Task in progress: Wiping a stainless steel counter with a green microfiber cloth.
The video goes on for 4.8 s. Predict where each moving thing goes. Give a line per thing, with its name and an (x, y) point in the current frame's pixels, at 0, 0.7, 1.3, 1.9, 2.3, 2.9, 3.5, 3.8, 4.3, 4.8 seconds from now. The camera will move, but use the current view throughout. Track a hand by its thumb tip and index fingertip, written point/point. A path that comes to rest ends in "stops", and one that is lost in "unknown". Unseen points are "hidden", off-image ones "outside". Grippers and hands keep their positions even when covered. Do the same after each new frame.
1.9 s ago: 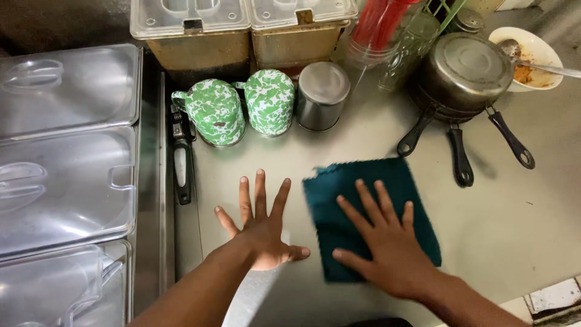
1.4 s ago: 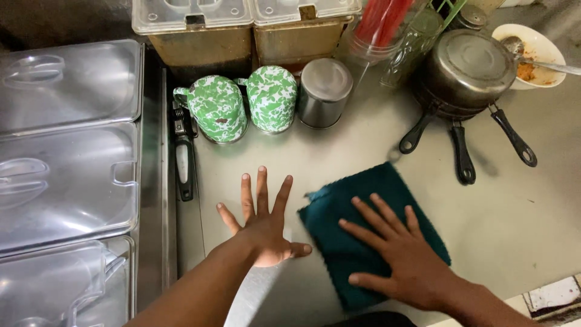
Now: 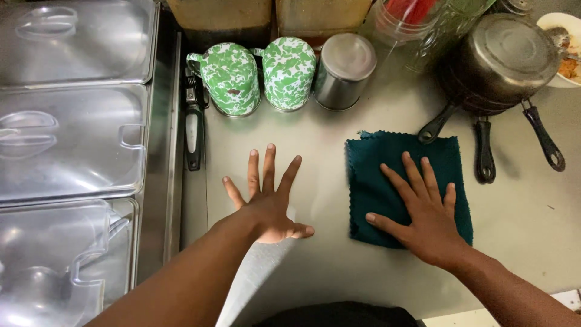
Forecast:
dark green microfiber cloth: (409, 189) (409, 187) (409, 190) (408, 187) (408, 186) (403, 178) stops
left hand: (312, 239)/(296, 160) (312, 237)/(296, 159) (312, 237)/(296, 160) (313, 235)/(295, 160) (314, 236)/(295, 159) (316, 196)/(296, 153) (317, 188)/(300, 143) stops
right hand: (369, 222)/(383, 167) (371, 221)/(385, 165) (371, 223)/(385, 167) (372, 220)/(385, 167) (371, 218)/(378, 165) (368, 209)/(376, 161) (371, 201)/(377, 159) stops

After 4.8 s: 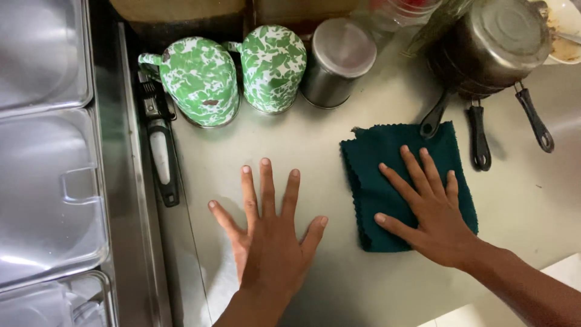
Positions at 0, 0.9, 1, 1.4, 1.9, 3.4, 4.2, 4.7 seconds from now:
dark green microfiber cloth: (409, 186) (416, 186) (415, 186) (420, 187) (404, 212) (426, 184) (386, 227) (406, 229)
left hand: (321, 218)/(295, 168) (328, 257)/(293, 175) (329, 259)/(293, 177) (339, 278)/(297, 176) (345, 280)/(297, 179) (314, 286)/(307, 182) (327, 274)/(308, 184) (328, 257)/(311, 194)
right hand: (380, 221)/(381, 167) (387, 228)/(387, 166) (388, 231)/(383, 167) (396, 231)/(380, 172) (392, 268)/(364, 214) (397, 225)/(391, 163) (372, 255)/(354, 235) (382, 279)/(366, 218)

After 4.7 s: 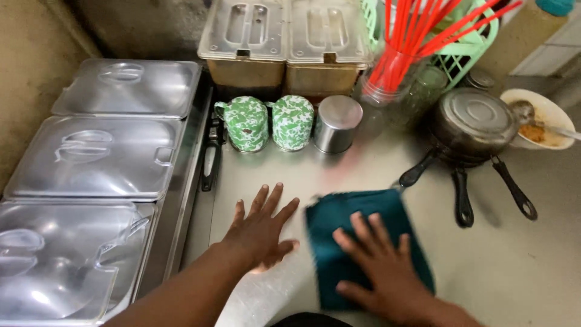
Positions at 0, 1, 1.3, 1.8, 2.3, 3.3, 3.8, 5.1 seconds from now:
dark green microfiber cloth: (368, 249) (359, 227) (356, 220) (354, 259) (375, 250) (363, 207) (357, 239) (325, 237)
left hand: (295, 247)/(295, 200) (289, 279)/(300, 213) (292, 292)/(298, 210) (295, 292)/(297, 211) (291, 292)/(299, 212) (301, 300)/(319, 194) (331, 265)/(330, 200) (283, 278)/(311, 201)
right hand: (341, 290)/(336, 232) (331, 261)/(338, 208) (327, 250)/(337, 200) (336, 308)/(326, 244) (364, 290)/(356, 232) (352, 244)/(344, 192) (362, 279)/(343, 230) (342, 294)/(327, 219)

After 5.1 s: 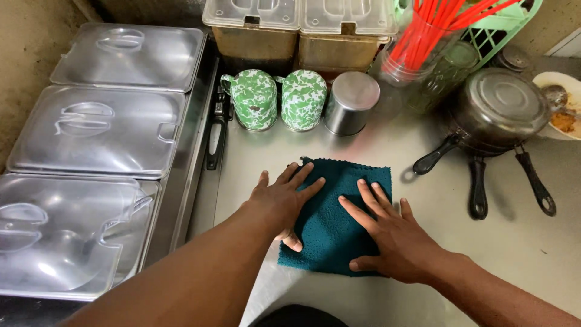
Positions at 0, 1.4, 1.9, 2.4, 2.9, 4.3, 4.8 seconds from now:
dark green microfiber cloth: (337, 217) (329, 208) (329, 198) (330, 220) (317, 193) (314, 211) (311, 233)
left hand: (293, 255)/(323, 180) (288, 244)/(323, 175) (295, 236)/(321, 173) (316, 267)/(333, 192) (310, 239)/(320, 163) (307, 261)/(314, 180) (304, 286)/(313, 198)
right hand: (352, 273)/(340, 199) (344, 264)/(337, 186) (342, 253)/(339, 181) (346, 269)/(344, 201) (341, 239)/(331, 170) (342, 260)/(327, 186) (335, 280)/(320, 206)

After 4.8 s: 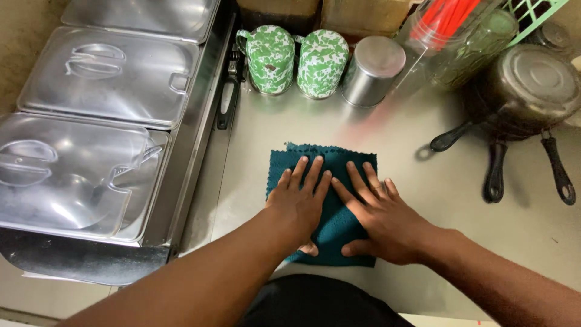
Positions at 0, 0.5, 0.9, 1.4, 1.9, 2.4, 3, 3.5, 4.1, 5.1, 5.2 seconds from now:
dark green microfiber cloth: (322, 205) (318, 185) (317, 200) (311, 209) (314, 201) (367, 210) (344, 210) (334, 200) (331, 163) (334, 198) (336, 203)
left hand: (311, 256)/(326, 171) (309, 238)/(324, 152) (302, 251)/(323, 169) (297, 262)/(319, 176) (309, 256)/(318, 169) (356, 264)/(376, 178) (325, 267)/(346, 178) (312, 251)/(339, 169) (314, 206)/(339, 138) (325, 229)/(343, 180) (326, 237)/(345, 185)
right hand: (343, 253)/(334, 179) (338, 233)/(330, 161) (333, 248)/(332, 178) (329, 260)/(322, 183) (343, 249)/(329, 176) (394, 264)/(388, 188) (373, 259)/(358, 181) (358, 252)/(351, 176) (352, 208)/(347, 141) (359, 241)/(355, 202) (364, 246)/(359, 205)

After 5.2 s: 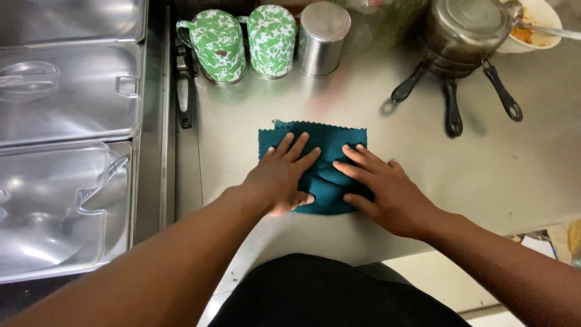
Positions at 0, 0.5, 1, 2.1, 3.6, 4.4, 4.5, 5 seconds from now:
dark green microfiber cloth: (313, 168) (331, 174) (335, 174) (322, 127) (327, 129) (329, 136) (331, 140) (326, 160)
left hand: (311, 203)/(317, 149) (331, 223)/(328, 145) (336, 226)/(328, 141) (318, 176)/(321, 97) (324, 178)/(324, 97) (322, 186)/(324, 104) (321, 191)/(327, 106) (309, 219)/(321, 127)
right hand: (348, 201)/(334, 164) (374, 211)/(348, 156) (382, 212)/(352, 148) (358, 165)/(336, 106) (360, 165)/(342, 106) (362, 173)/(344, 112) (363, 177)/(348, 116) (356, 203)/(341, 138)

